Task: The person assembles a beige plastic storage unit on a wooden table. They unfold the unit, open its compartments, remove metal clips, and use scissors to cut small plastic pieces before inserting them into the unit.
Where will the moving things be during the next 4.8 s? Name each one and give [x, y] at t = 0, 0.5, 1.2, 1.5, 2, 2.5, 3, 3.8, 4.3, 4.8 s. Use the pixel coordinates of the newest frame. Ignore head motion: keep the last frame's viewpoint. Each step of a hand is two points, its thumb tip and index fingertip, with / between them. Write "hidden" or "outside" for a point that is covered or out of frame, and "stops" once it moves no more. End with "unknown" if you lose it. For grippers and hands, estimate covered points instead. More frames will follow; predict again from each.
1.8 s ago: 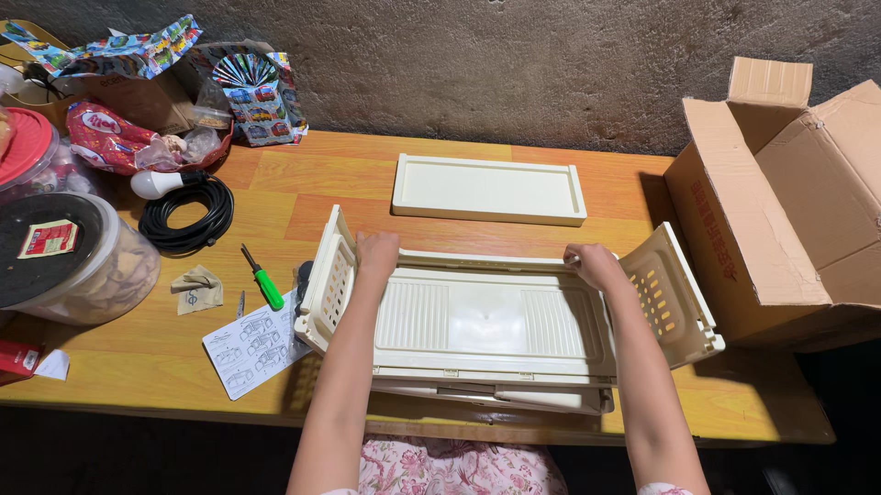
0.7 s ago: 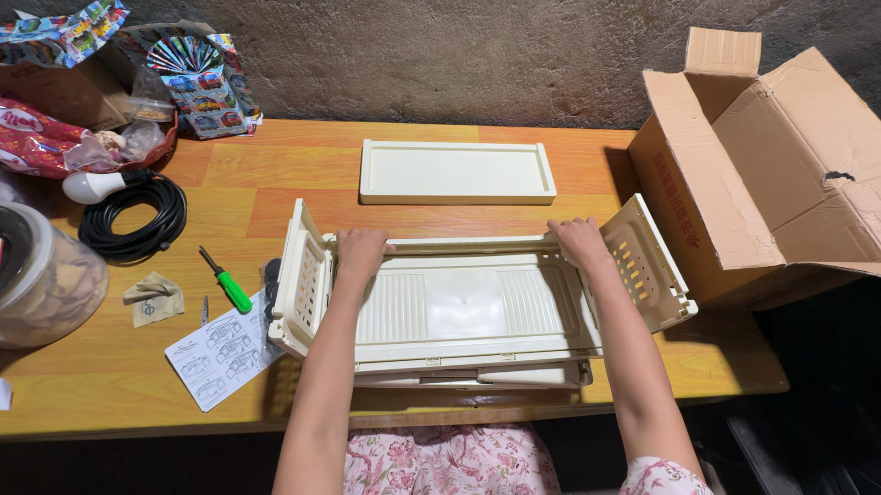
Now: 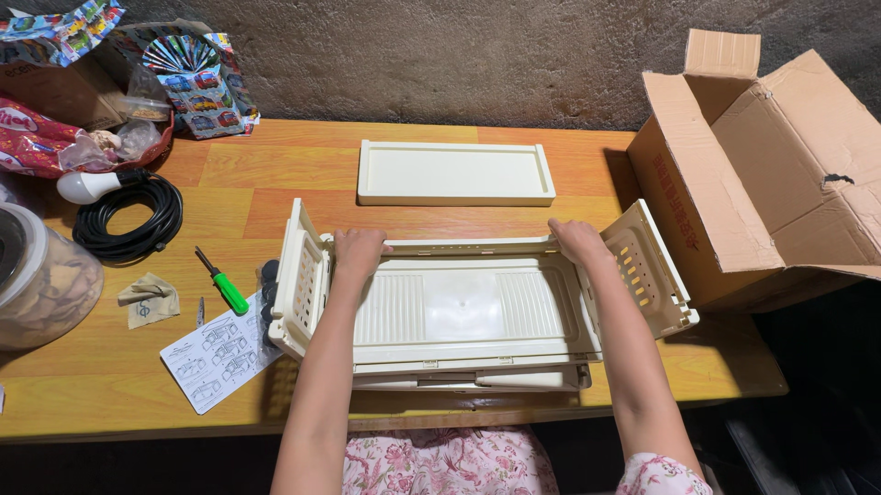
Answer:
left hand: [390, 247]/[379, 249] [389, 244]/[386, 232] [395, 277]/[377, 254] [393, 280]/[377, 256] [412, 337]/[410, 314] [420, 346]/[417, 314] [431, 347]/[421, 314] [419, 279]/[405, 260] [418, 245]/[412, 243] [426, 256]/[409, 250]
right hand: [565, 237]/[560, 231] [491, 275]/[495, 266] [459, 285]/[476, 252] [467, 311]/[474, 282] [462, 367]/[458, 323] [464, 374]/[456, 326] [470, 380]/[479, 320] [501, 282]/[508, 271] [489, 269]/[500, 256] [466, 269]/[466, 255]

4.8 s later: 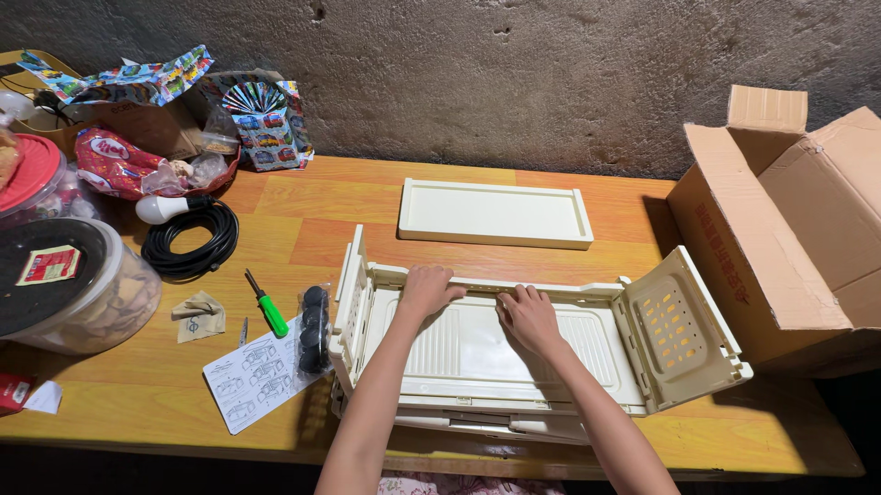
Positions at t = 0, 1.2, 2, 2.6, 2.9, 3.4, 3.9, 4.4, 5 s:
beige folding shelf with perforated sides: [490, 344] [490, 341] [487, 346] [489, 352] [490, 355] [492, 363] [496, 348] [507, 361] [496, 374]
left hand: [461, 293]/[445, 286] [452, 279]/[445, 278] [452, 281]/[446, 279] [453, 297]/[460, 278] [463, 295]/[469, 277] [471, 270]/[467, 272] [489, 278]/[449, 282] [478, 283]/[440, 287] [442, 290]/[423, 300]
right hand: [500, 309]/[501, 296] [485, 316]/[498, 298] [484, 316]/[502, 315] [487, 320]/[504, 322] [487, 320]/[506, 321] [493, 319]/[506, 288] [505, 307]/[516, 285] [535, 331]/[570, 321] [535, 349]/[568, 342]

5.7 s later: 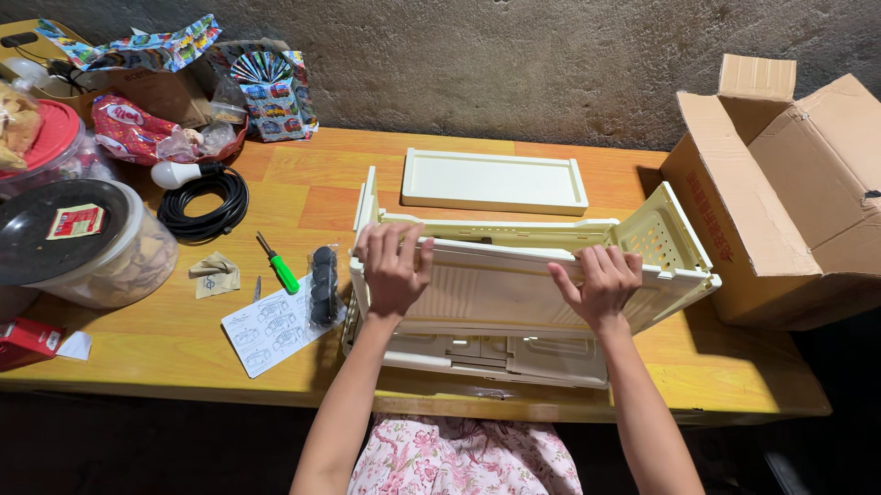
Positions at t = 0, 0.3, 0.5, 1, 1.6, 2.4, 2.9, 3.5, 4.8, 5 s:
beige folding shelf with perforated sides: [504, 289] [505, 290] [506, 292] [511, 290] [517, 275] [512, 179] [505, 172] [502, 158] [501, 149] [501, 149]
left hand: [430, 235]/[420, 225] [440, 231]/[418, 243] [455, 242]/[424, 247] [414, 251]/[380, 235] [398, 207]/[379, 217] [417, 125]/[407, 131] [424, 114]/[413, 120] [424, 103]/[411, 112] [478, 237]/[470, 222] [470, 280]/[458, 243]
right hand: [549, 260]/[580, 266] [566, 249]/[583, 268] [556, 256]/[584, 271] [571, 287]/[610, 260] [634, 279]/[666, 256] [597, 180]/[623, 169] [580, 171]/[606, 154] [579, 153]/[607, 139] [507, 264]/[517, 242] [499, 304]/[515, 256]

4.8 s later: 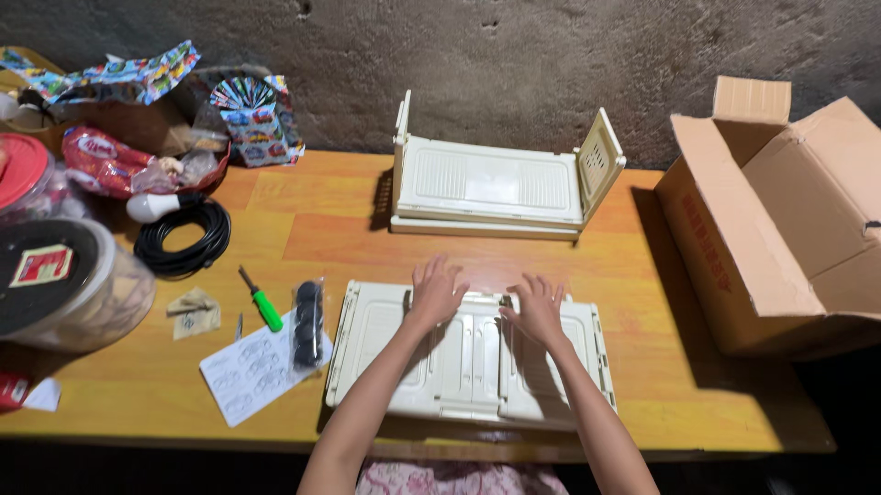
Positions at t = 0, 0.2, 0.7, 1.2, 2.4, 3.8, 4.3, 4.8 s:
beige folded storage unit: [471, 355] [471, 355] [471, 353] [467, 361] [476, 346] [678, 363] [673, 329] [658, 308]
left hand: [468, 284]/[459, 266] [459, 332]/[446, 290] [443, 352]/[442, 317] [444, 345]/[441, 312] [392, 314]/[346, 291] [639, 410]/[624, 364] [631, 406]/[620, 363] [624, 400]/[602, 362]
right hand: [500, 311]/[511, 286] [490, 358]/[509, 302] [498, 373]/[510, 324] [564, 363]/[572, 310] [575, 352]/[618, 341] [746, 462]/[760, 469] [707, 410]/[727, 425] [671, 384]/[682, 412]

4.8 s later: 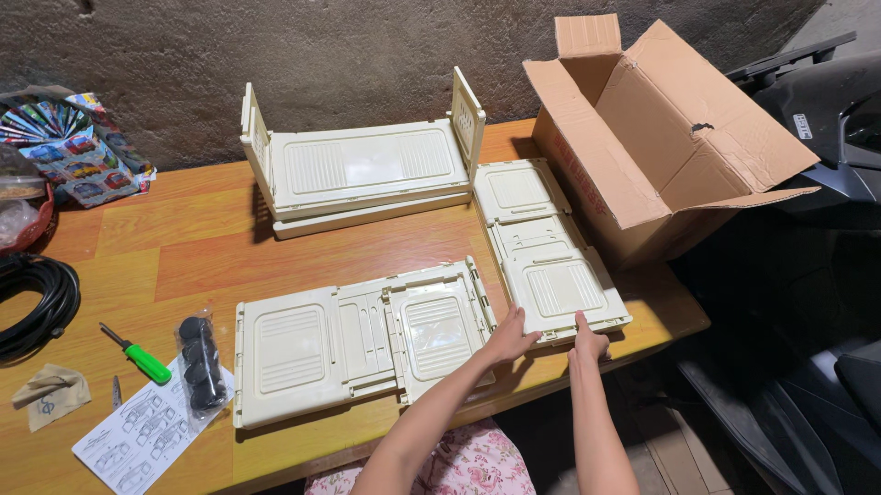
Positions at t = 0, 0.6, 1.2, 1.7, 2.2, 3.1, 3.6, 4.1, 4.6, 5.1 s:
beige folded storage unit: [542, 243] [503, 239] stops
beige folding unit base with side flap: [363, 341] [363, 341] [363, 341] [363, 341] [363, 341] [363, 341] [362, 358] [361, 360] [342, 371] [326, 378]
small beige ribbed side panel: [438, 334] [438, 334] [435, 323] [519, 280] [531, 278] stops
left hand: [542, 333]/[518, 305] [417, 328]/[406, 308] [378, 333]/[374, 313] [412, 349]/[387, 315] [421, 373]/[401, 325] [350, 346]/[316, 322] [296, 328]/[278, 300] [185, 339]/[195, 326] [195, 353]/[168, 309] [214, 337]/[195, 303]
right hand: [578, 307]/[593, 328] [441, 338]/[454, 314] [432, 387]/[410, 342] [549, 299]/[551, 293] [547, 299]/[571, 299] [361, 366]/[359, 333] [376, 363]/[372, 330] [377, 362]/[374, 331] [369, 388]/[367, 339] [374, 379]/[368, 341]

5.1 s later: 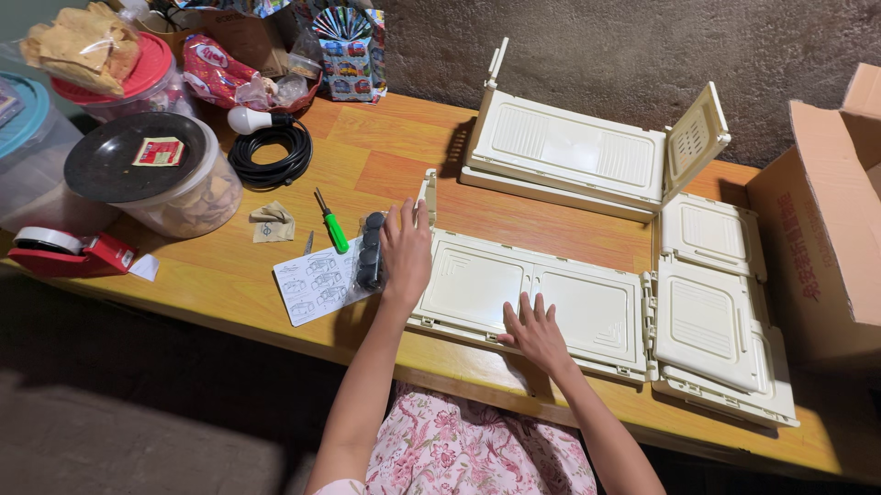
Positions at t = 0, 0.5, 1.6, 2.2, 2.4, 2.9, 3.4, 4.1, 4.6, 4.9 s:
long beige double-door panel: [529, 293] [529, 293] [546, 286] [553, 263] [562, 242] [561, 222] [562, 212] [564, 213] [547, 231] [545, 227]
left hand: [418, 234]/[419, 201] [493, 302]/[488, 266] [504, 319]/[499, 293] [488, 239]/[499, 234] [495, 228]/[506, 220] [516, 281]/[515, 260] [515, 290]/[511, 263] [515, 287]/[512, 260] [513, 287]/[509, 264] [513, 295]/[509, 267]
right hand: [500, 337]/[509, 303] [523, 352]/[530, 309] [581, 339]/[581, 316] [606, 268]/[611, 259] [612, 252]/[620, 247] [615, 224]/[628, 224] [611, 208]/[620, 199] [619, 225]/[626, 221] [594, 272]/[584, 255] [588, 270]/[582, 253]

